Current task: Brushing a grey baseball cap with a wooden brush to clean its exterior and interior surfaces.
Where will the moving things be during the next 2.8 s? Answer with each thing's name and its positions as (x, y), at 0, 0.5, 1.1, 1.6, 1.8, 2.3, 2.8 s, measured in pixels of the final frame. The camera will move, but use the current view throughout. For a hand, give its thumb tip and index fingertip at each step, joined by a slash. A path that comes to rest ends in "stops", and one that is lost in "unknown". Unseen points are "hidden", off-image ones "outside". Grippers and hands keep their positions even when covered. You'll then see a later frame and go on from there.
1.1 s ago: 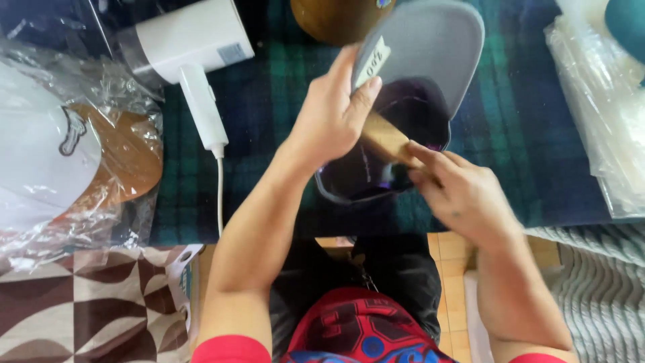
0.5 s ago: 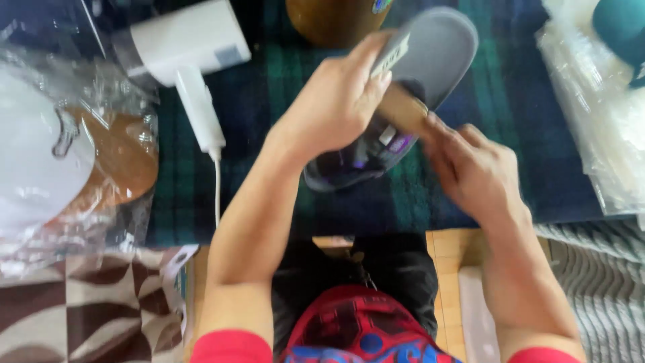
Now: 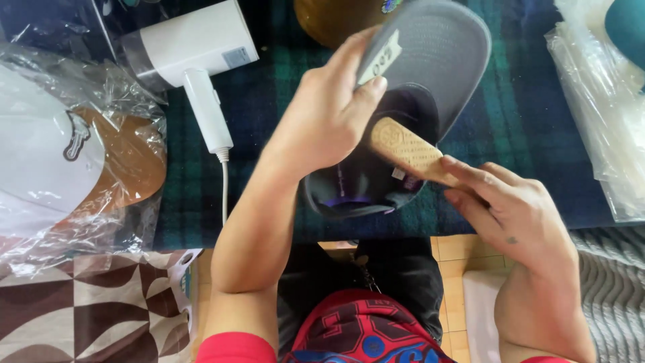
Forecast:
grey baseball cap: (398, 109) (396, 113) (407, 124) (429, 110) (428, 120) (419, 124) (412, 128)
wooden brush: (415, 154) (432, 149) (371, 212) (419, 174) (433, 152) (426, 142) (376, 228)
left hand: (379, 80)/(388, 33) (388, 85)/(396, 45) (387, 89)/(392, 49) (401, 96)/(418, 35) (414, 108)/(440, 53) (412, 106)/(434, 56) (399, 93)/(409, 45)
right hand: (450, 190)/(446, 161) (452, 199)/(447, 172) (412, 228)/(396, 209) (453, 213)/(447, 183) (456, 188)/(452, 157) (431, 181)/(426, 150) (419, 241)/(407, 222)

